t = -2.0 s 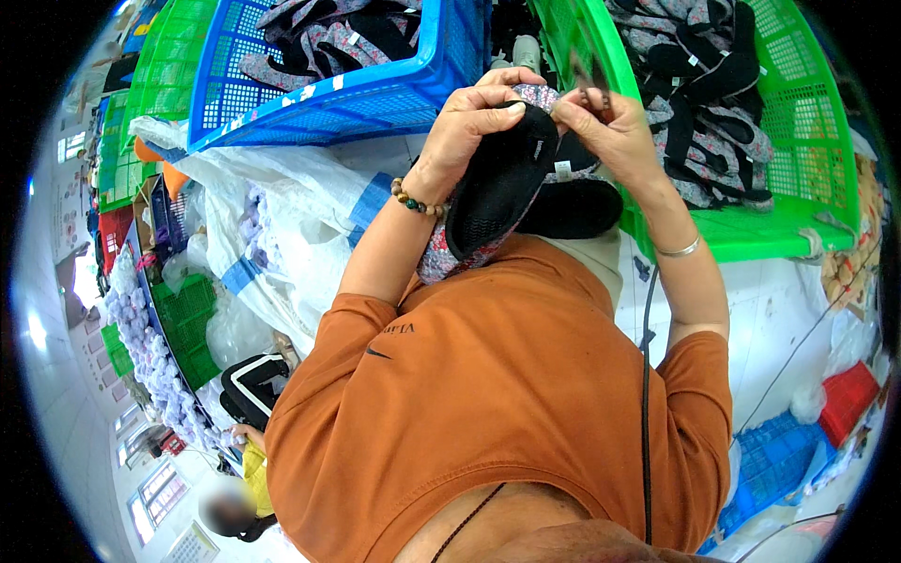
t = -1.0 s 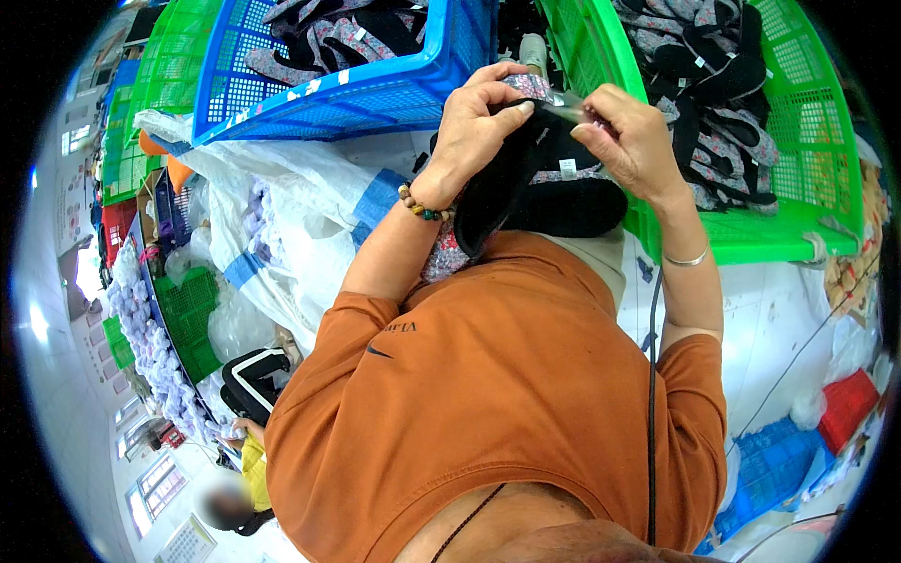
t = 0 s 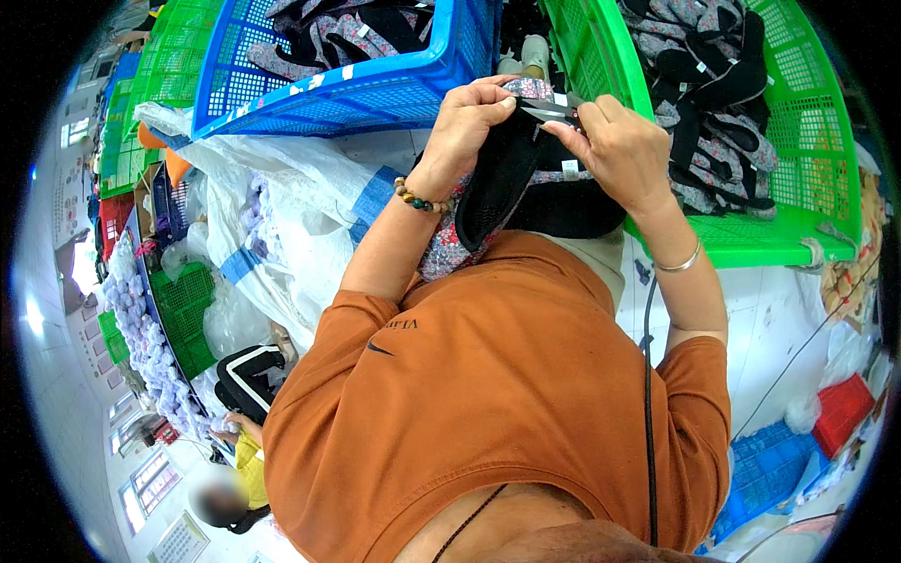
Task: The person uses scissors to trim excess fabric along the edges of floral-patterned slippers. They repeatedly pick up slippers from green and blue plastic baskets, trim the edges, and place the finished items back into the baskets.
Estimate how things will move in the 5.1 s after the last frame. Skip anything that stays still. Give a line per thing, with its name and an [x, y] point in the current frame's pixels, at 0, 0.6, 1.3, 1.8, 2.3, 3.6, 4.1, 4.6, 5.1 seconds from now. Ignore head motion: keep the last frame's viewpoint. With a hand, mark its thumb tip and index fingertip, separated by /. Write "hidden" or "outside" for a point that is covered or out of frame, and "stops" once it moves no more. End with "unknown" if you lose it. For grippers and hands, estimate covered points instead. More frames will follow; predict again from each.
left hand: [514, 103]/[527, 106] [514, 102]/[518, 103] [509, 101]/[509, 98] [516, 107]/[518, 105] [516, 107]/[517, 102] [512, 106]/[514, 105] [511, 108]/[514, 106] [515, 108]/[525, 112] [514, 106]/[521, 108]
right hand: [555, 131]/[592, 129] [546, 132]/[585, 137] [544, 128]/[582, 135] [548, 127]/[586, 134] [546, 129]/[585, 138] [550, 130]/[591, 131] [548, 130]/[588, 130] [550, 127]/[588, 131] [536, 128]/[561, 133]

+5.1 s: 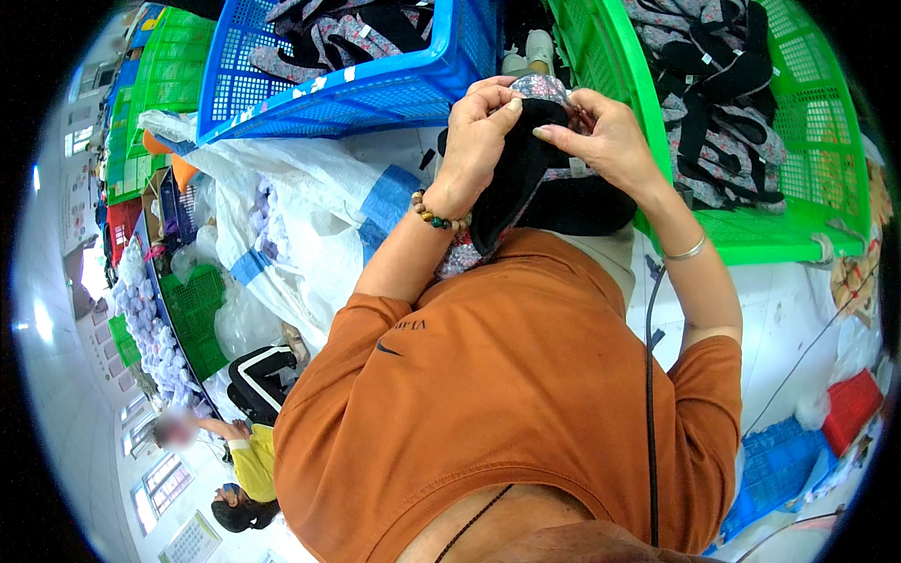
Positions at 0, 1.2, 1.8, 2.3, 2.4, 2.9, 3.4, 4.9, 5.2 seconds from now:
floral slipper with black sole: [511, 175] [508, 169] [490, 166] stops
metal scissors: [579, 113] [584, 90] [572, 106] [571, 96] [567, 108] [564, 106] stops
left hand: [520, 103]/[527, 106] [530, 114]/[535, 100] [508, 103]/[510, 90] [508, 100]/[512, 89] [507, 100]/[511, 89] [505, 94]/[510, 86] stops
right hand: [542, 126]/[568, 130] [566, 113]/[567, 107] [560, 120]/[595, 117] [563, 113]/[596, 115] [559, 124]/[592, 120] [554, 123]/[591, 118] [549, 123]/[588, 121] [555, 121]/[593, 115] [551, 127]/[587, 120]

